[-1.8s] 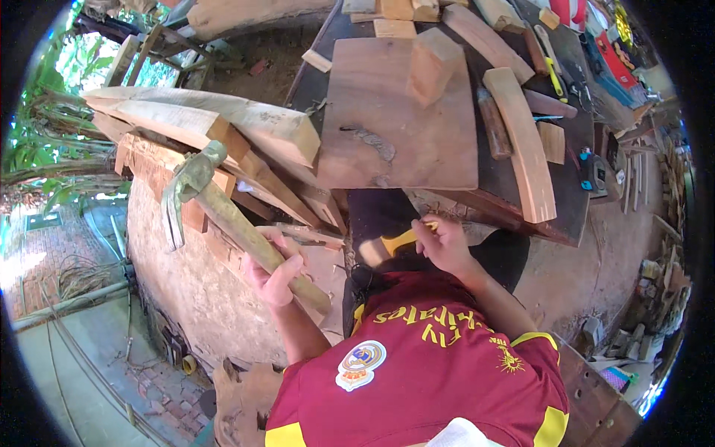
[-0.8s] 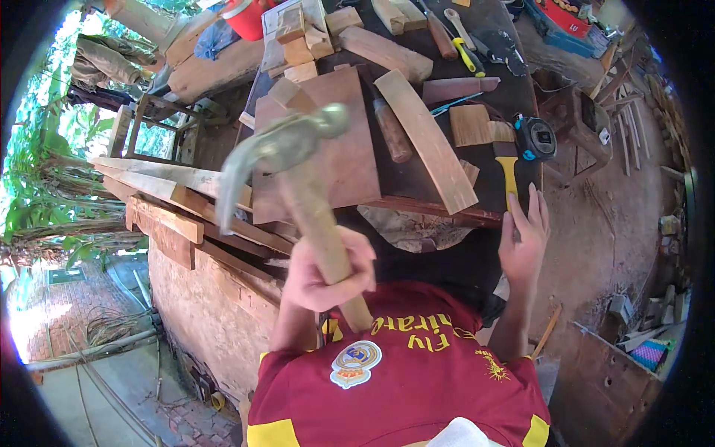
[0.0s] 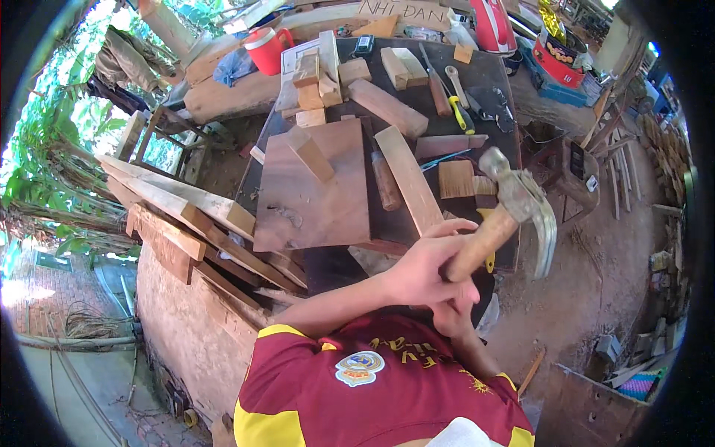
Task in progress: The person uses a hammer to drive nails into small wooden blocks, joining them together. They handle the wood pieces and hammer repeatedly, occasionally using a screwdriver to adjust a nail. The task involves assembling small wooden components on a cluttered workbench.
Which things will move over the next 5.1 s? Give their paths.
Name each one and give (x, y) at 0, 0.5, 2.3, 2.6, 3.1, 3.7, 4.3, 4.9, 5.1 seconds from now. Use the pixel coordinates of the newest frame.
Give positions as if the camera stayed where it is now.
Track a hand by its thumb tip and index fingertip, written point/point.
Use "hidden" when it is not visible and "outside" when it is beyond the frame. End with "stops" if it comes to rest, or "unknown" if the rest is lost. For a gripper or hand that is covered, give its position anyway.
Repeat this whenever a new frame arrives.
claw hammer with wooden handle: (497, 227) (530, 314) (482, 316) (447, 299) (417, 280) (402, 278) (383, 267) (469, 263) (481, 276)
flat greyish wooden block: (288, 94) (288, 94) (293, 203) (312, 228) (323, 234) (323, 233) (322, 229) (227, 117) (257, 86)
left hand: (472, 288)/(478, 251) (221, 106)/(222, 101) (288, 199)/(278, 177) (308, 256)/(308, 252) (322, 275)/(316, 256) (308, 250)/(302, 243) (326, 258)/(308, 236) (233, 121)/(227, 118) (262, 91)/(261, 94)
right hand: (422, 294)/(435, 261) (473, 321)/(491, 318) (416, 346)/(438, 343) (400, 332)/(422, 331) (387, 307)/(404, 314) (366, 297)/(377, 300) (365, 292)/(381, 296) (437, 286)/(441, 293) (455, 293)/(457, 298)

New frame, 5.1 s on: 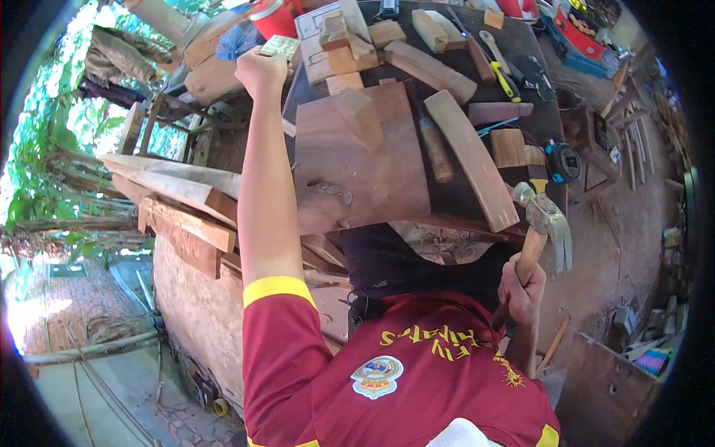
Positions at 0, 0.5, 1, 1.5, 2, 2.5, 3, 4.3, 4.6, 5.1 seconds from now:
claw hammer with wooden handle: (533, 246) (539, 255) (538, 252) (543, 255) (548, 256) (554, 261) (546, 248) (431, 224) (432, 230) (441, 230)
flat greyish wooden block: (280, 49) (306, 74) (311, 62) (316, 70) stops
square tan wooden block: (334, 31) (334, 31) (334, 31) (334, 31) (334, 24) hidden hidden (360, 201) stops
left hand: (284, 55)/(283, 59) (312, 78)/(305, 74) (315, 81)/(315, 73) (312, 60)/(312, 48) (349, 31)/(332, 13) (376, 45)/(384, 20) unknown
right hand: (508, 263)/(510, 268) (515, 272)/(516, 279) (513, 271)/(514, 278) (517, 271)/(517, 278) (520, 273)/(520, 278) (525, 273)/(523, 280) (519, 263)/(517, 268) (426, 259)/(440, 263) (429, 262)/(443, 270) (436, 261)/(442, 262)

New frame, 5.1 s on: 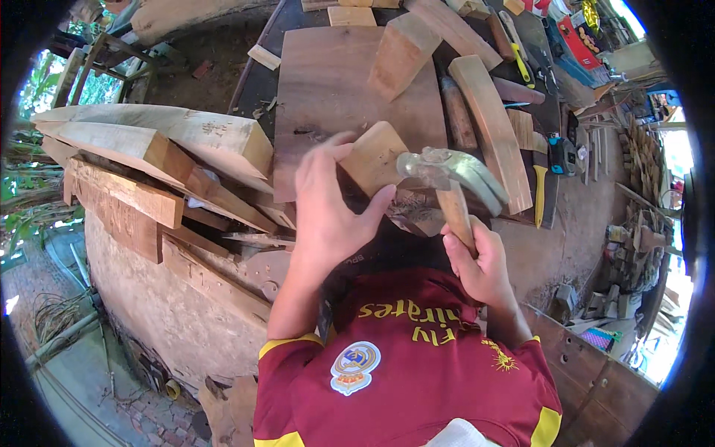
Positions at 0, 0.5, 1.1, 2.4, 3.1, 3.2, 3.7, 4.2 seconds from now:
claw hammer with wooden handle: (451, 201) (550, 230) (470, 200) (462, 201) (518, 223) (471, 201) (473, 204) (479, 207)
square tan wooden block: (375, 159) (389, 147) (387, 161) (399, 158) (409, 158) (406, 158) (409, 157) (419, 155)
left hand: (383, 187)/(354, 146) (379, 164)/(362, 144) (368, 177)/(375, 166) (394, 200)/(400, 158) (374, 192)/(400, 177) (373, 191)/(400, 177) (392, 176)/(385, 144) (410, 173)/(402, 120)
right hand: (447, 236)/(448, 236) (509, 238)/(498, 228) (460, 229)/(463, 224) (454, 227)/(461, 222) (487, 228)/(486, 231) (471, 222)/(474, 227) (463, 230)/(467, 223) (468, 234)/(471, 240)

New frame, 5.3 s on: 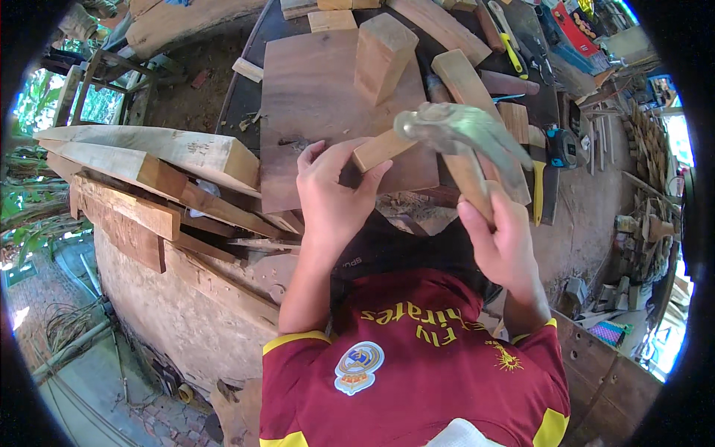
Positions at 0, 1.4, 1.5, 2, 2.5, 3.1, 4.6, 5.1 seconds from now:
claw hammer with wooden handle: (467, 173) (567, 246) (501, 201) (467, 203) (487, 215) (536, 255) (543, 214) (504, 201)
square tan wooden block: (383, 149) (398, 142) (396, 143) (395, 143) (401, 141) (403, 141) (396, 148) (384, 149)
right hand: (469, 210)/(473, 204) (522, 248)/(511, 225) (481, 228)/(480, 218) (465, 231)/(466, 230) (471, 235)/(468, 234) (479, 255)/(476, 242) (504, 220)/(493, 222) (479, 220)/(474, 224)

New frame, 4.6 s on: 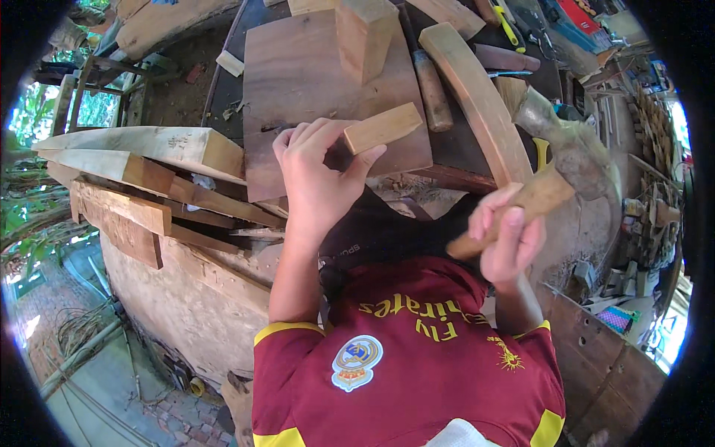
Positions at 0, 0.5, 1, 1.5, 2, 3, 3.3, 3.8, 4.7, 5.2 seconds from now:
claw hammer with wooden handle: (545, 192) (503, 179) (464, 199) (498, 190) (471, 177) (467, 171) (458, 180) (438, 180) (548, 187) (502, 173)
square tan wooden block: (382, 129) (370, 131) (361, 135) (353, 130) (344, 129) (343, 130) (379, 127) (367, 126) stops
left hand: (380, 149)/(350, 134) (367, 150)/(344, 134) (361, 160)/(327, 101) (385, 153)/(320, 99) (370, 153)/(321, 116) (354, 165)/(322, 113) (364, 171)/(318, 96) (376, 153)/(351, 121) (369, 149)/(345, 135) (368, 149)/(345, 133)
right hand: (502, 199)/(490, 202) (475, 201)/(471, 205) (453, 224)/(455, 225) (486, 213)/(481, 209) (463, 204)/(463, 197) (459, 195)/(452, 208) (452, 203)/(445, 214) (433, 207)/(434, 220) (516, 202)/(497, 205) (487, 201)/(478, 204)

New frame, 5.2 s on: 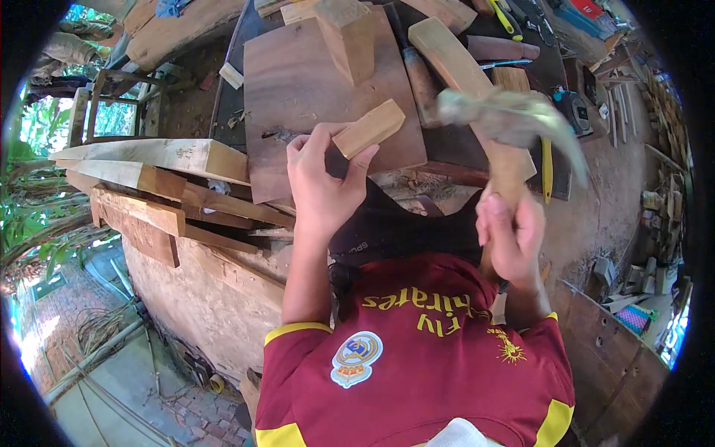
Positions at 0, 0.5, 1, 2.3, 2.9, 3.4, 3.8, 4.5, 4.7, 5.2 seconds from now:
claw hammer with wooden handle: (508, 168) (466, 169) (609, 170) (506, 188) (488, 184) (567, 180) (511, 157) (472, 175) (482, 176) (480, 175)
square tan wooden block: (369, 130) (363, 128) (373, 137) (386, 134) (342, 133) (339, 135) (337, 135) (333, 134) (332, 134) (332, 124)
left hand: (373, 147)/(349, 131) (366, 144)/(342, 134) (371, 153)/(360, 130) (383, 145)/(380, 106) (355, 142)/(322, 132) (355, 145)/(321, 138) (354, 144)/(319, 139) (344, 151)/(321, 118) (345, 157)/(291, 105) (362, 146)/(307, 106)
right hand: (494, 197)/(486, 200) (455, 196)/(460, 190) (597, 174)/(560, 171) (492, 208)/(488, 223) (477, 208)/(473, 220) (530, 196)/(494, 197) (502, 190)/(482, 204) (462, 203)/(461, 208) (474, 200)/(467, 212) (473, 199)/(466, 211)

